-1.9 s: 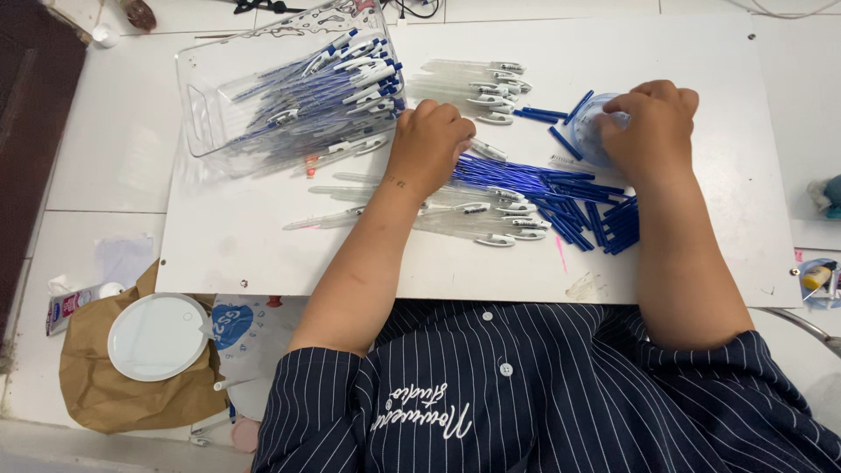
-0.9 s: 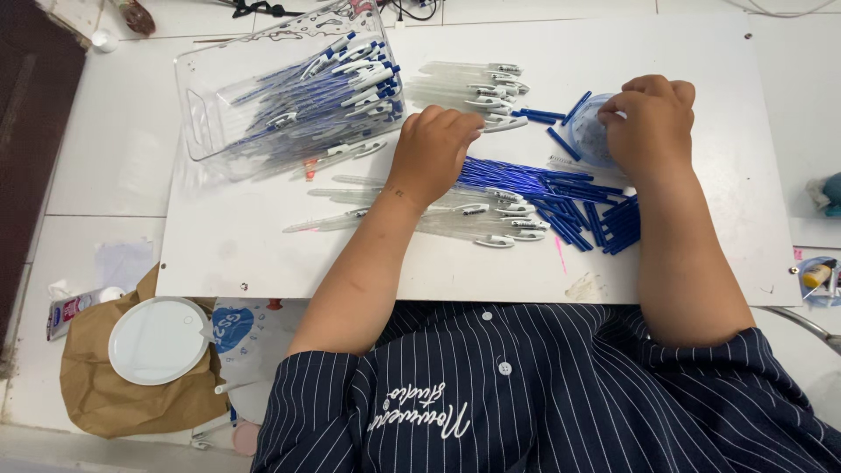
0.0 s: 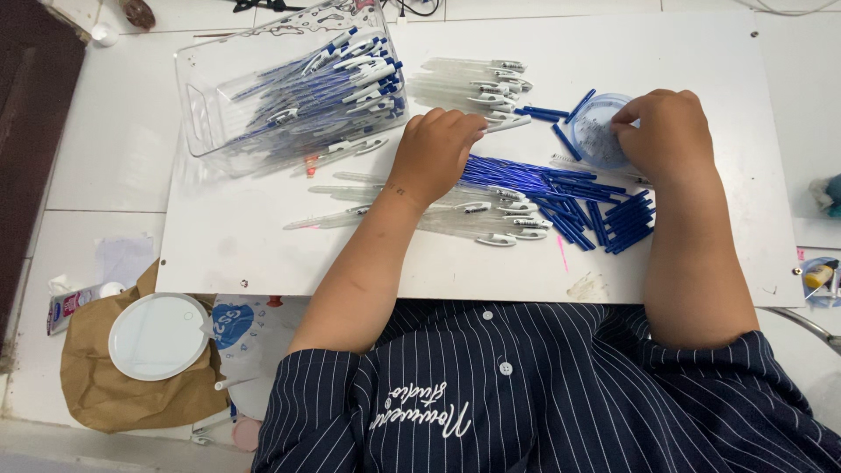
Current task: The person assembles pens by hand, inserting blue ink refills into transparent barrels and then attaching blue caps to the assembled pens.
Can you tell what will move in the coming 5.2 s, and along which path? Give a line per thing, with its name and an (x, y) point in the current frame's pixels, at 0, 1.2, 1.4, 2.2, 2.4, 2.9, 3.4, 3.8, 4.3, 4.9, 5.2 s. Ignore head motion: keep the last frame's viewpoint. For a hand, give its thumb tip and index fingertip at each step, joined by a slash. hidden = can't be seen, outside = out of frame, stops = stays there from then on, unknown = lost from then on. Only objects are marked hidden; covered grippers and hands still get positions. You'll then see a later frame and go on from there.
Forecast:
clear pen barrel with white clip: (494, 127) (496, 129) (494, 128) (502, 136) (504, 135) (485, 115) (489, 117) (497, 130) (510, 149) (487, 112) (496, 124)
blue ink refill: hidden hidden hidden hidden hidden hidden (557, 112) (546, 127) (521, 148) (490, 111) (496, 124)
blue pen cap: (566, 142) (566, 142) (566, 142) (566, 142) (566, 142) (566, 142) (566, 142) (566, 142) (566, 142) (558, 136) (550, 117)
left hand: (474, 134)/(481, 131) (474, 139)/(485, 132) (472, 139)/(484, 132) (483, 138)/(497, 135) (485, 137)/(498, 132) (483, 124)/(478, 108) (481, 127)/(486, 116) (483, 135)/(494, 124) (503, 152)/(508, 146) (479, 126)/(477, 111) (486, 135)/(486, 125)
right hand: (625, 127)/(614, 123) (635, 124)/(628, 138) (634, 115)/(628, 125) (560, 121)/(554, 115) (545, 124)/(538, 106) (530, 168)/(525, 161) (571, 111)/(563, 116) (561, 122)/(556, 121) (561, 127)/(550, 93) (565, 141)/(567, 137) (567, 125)/(568, 124)

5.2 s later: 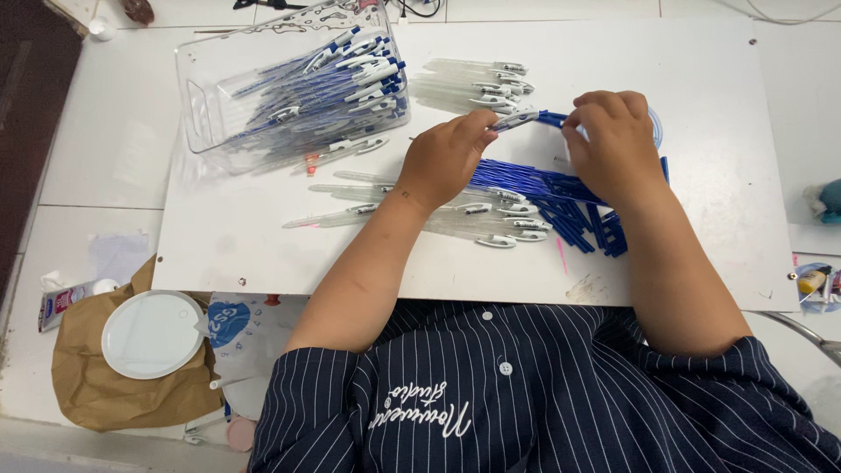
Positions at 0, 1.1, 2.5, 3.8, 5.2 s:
clear pen barrel with white clip: (501, 125) (512, 148) (514, 145) hidden hidden
blue ink refill: (501, 125) (512, 148) (514, 145) hidden hidden
blue pen cap: (553, 120) (545, 144) (552, 135) hidden hidden
left hand: (490, 135)/(490, 126) (503, 153)/(510, 139) (507, 152)/(509, 140) (460, 152)/(456, 160) (472, 136)/(479, 132)
right hand: (570, 127)/(571, 126) (545, 134)/(539, 137) (559, 111)/(556, 156) (618, 107)/(616, 108) (605, 120)/(608, 118)

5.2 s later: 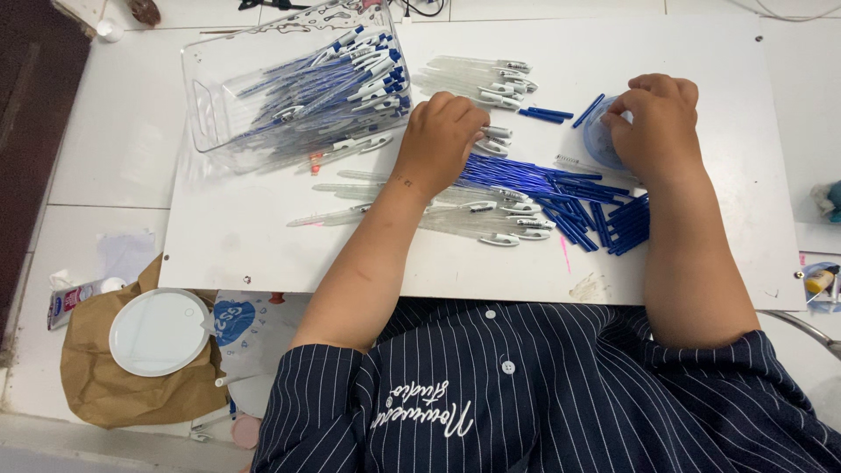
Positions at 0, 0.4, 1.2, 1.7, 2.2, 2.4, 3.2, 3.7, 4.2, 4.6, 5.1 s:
clear pen barrel with white clip: (488, 131) (490, 129) (491, 130) (495, 131) (503, 137) (505, 140) (484, 108) (490, 125) (484, 118) (485, 118) (505, 143)
blue ink refill: hidden hidden hidden hidden hidden hidden hidden hidden (529, 142) (546, 136) (531, 146)
left hand: (474, 134)/(481, 129) (482, 138)/(489, 128) (482, 139)/(490, 128) (483, 139)/(492, 130) (492, 137)/(498, 129) (493, 142)/(499, 134) (482, 122)/(477, 109) (490, 133)/(493, 116) (483, 127)/(486, 111) (483, 129)/(485, 112) (494, 150)/(501, 139)
right hand: (609, 117)/(611, 115) (622, 105)/(629, 114) (608, 123)/(604, 120) (608, 123)/(603, 125) (546, 135)/(542, 133) (541, 138)/(538, 135) (536, 169)/(535, 160) (546, 165)/(541, 156) (562, 134)/(557, 129) (583, 121)/(577, 121) (543, 148)/(540, 129)

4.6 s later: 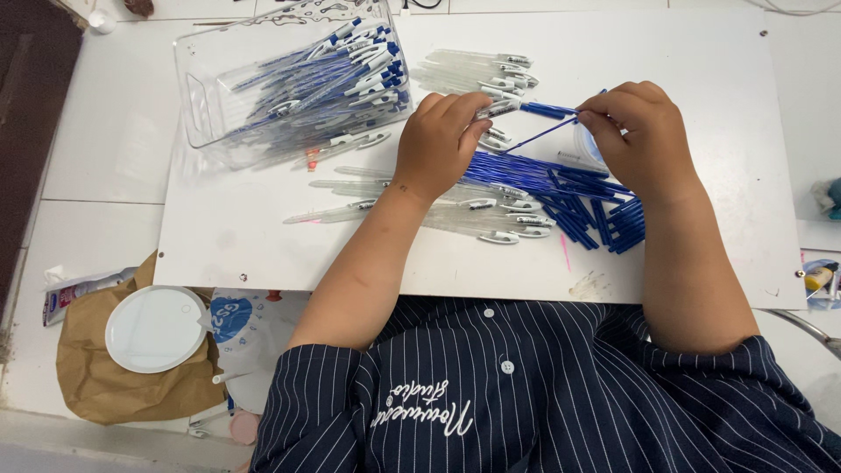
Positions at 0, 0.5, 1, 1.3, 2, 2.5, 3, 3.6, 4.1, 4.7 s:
clear pen barrel with white clip: (488, 112) (507, 137) (478, 100) (481, 102) (490, 118) (495, 123) (509, 136) (521, 138) (521, 134) (509, 128)
blue ink refill: (549, 130) (534, 140) (475, 103) (479, 103) (486, 119) (491, 124) (506, 136) (518, 138) (519, 136) (506, 130)
blue pen cap: (551, 108) (551, 108) (551, 108) (551, 108) (545, 114) (547, 119) (537, 135) (551, 138) (555, 131) (542, 123)
left hand: (485, 122)/(488, 105) (496, 144)/(504, 133) (480, 108)/(479, 94) (482, 112)/(481, 97) (487, 127)/(491, 112) (489, 132)/(496, 118) (500, 141)/(511, 129) (505, 141)/(518, 132) (514, 140)/(518, 131) (504, 137)/(508, 121)
right hand: (587, 114)/(580, 114) (546, 143)/(543, 122) (548, 139)/(546, 116) (560, 125)/(558, 105) (567, 119)/(561, 114) (570, 116)/(562, 114) (549, 125)/(537, 124) (563, 119)/(549, 112) (566, 106)/(561, 91) (553, 120)/(548, 121)

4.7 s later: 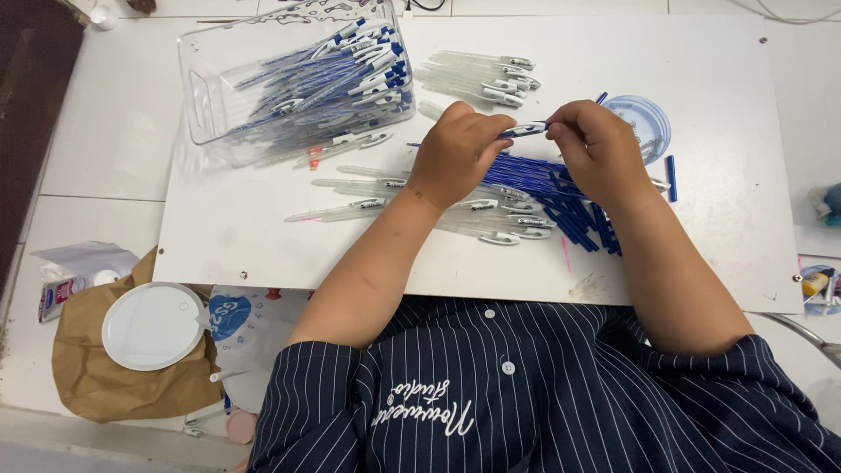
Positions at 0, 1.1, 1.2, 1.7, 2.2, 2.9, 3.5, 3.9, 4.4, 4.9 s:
clear pen barrel with white clip: (492, 141) (492, 141) (492, 141) (508, 146) (497, 145) (509, 134) (519, 134) (523, 139) (522, 137) (510, 131)
left hand: (508, 140)/(512, 124) (444, 89)/(458, 70) (488, 140)/(499, 130) (475, 145)/(489, 148) (465, 141)/(479, 147) (487, 136)/(491, 137) (500, 138)/(512, 130) (512, 137)/(521, 128) (510, 136)/(520, 127) (502, 132)/(509, 121)
right hand: (557, 124)/(552, 124) (627, 98)/(630, 90) (629, 98)/(632, 91) (632, 107)/(631, 106) (617, 127)/(621, 122) (565, 155)/(567, 158) (555, 133)/(552, 132) (560, 120)/(557, 117) (553, 125)/(547, 120) (532, 171)/(526, 164)

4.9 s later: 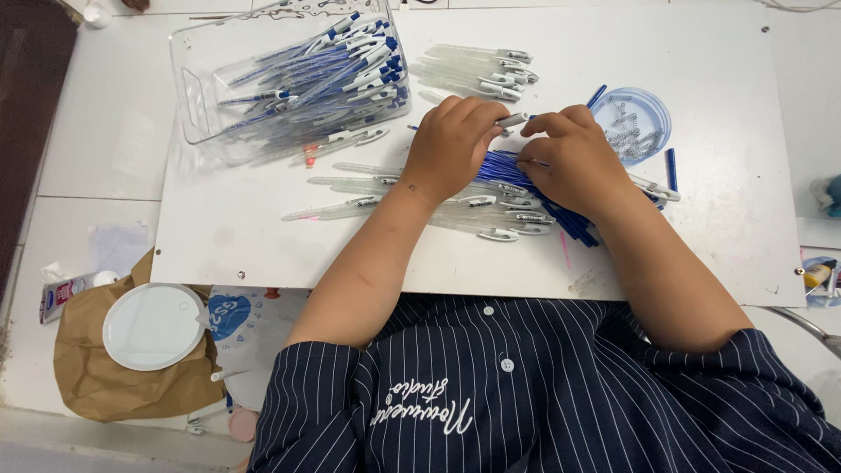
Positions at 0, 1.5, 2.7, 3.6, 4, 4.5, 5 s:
clear pen barrel with white clip: (503, 122) (491, 109) (501, 125) (507, 131) (509, 132) (395, 53) hidden
blue ink refill: hidden (512, 107) (502, 126) (509, 131) (511, 132) (398, 54) hidden
blue pen cap: (549, 115) (549, 115) (535, 121) (537, 129) (539, 129) (419, 44) hidden
left hand: (498, 125)/(505, 113) (471, 114)/(486, 111) (494, 134)/(500, 123) (503, 138)/(517, 112) (508, 140)/(520, 114) (385, 64)/(393, 40) (405, 60)/(394, 43)
right hand: (530, 163)/(524, 157) (567, 104)/(568, 69) (551, 115)/(544, 117) (542, 120)/(544, 120) (546, 115)/(548, 124) (641, 74)/(623, 72) (630, 77)/(632, 72)

